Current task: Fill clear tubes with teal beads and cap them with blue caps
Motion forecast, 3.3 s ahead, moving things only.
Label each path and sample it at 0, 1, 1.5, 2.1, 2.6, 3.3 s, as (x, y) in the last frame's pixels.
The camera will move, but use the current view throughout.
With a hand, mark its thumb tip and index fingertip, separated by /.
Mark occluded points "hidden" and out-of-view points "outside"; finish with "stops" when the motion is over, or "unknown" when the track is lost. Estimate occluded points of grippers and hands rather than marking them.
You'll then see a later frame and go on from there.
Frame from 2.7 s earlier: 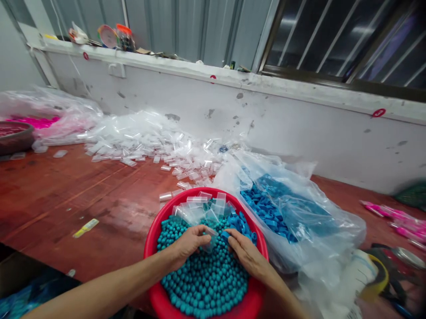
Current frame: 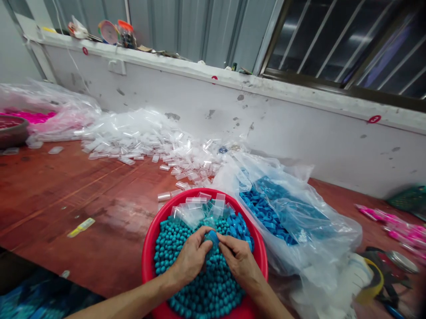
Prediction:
clear plastic tube: (210, 247) (210, 246) (208, 245) (148, 215) (143, 222) (132, 204)
blue cap: (212, 237) (211, 238) (207, 234) (150, 206) (146, 209) (133, 198)
left hand: (214, 242)/(216, 232) (215, 243)/(219, 234) (212, 240)/(214, 229) (154, 209)/(156, 201) (148, 210)/(147, 204) (213, 232)/(218, 237)
right hand: (219, 243)/(209, 241) (202, 266)/(211, 231) (199, 266)/(208, 226) (222, 239)/(218, 228) (212, 238)/(209, 220) (234, 249)/(228, 238)

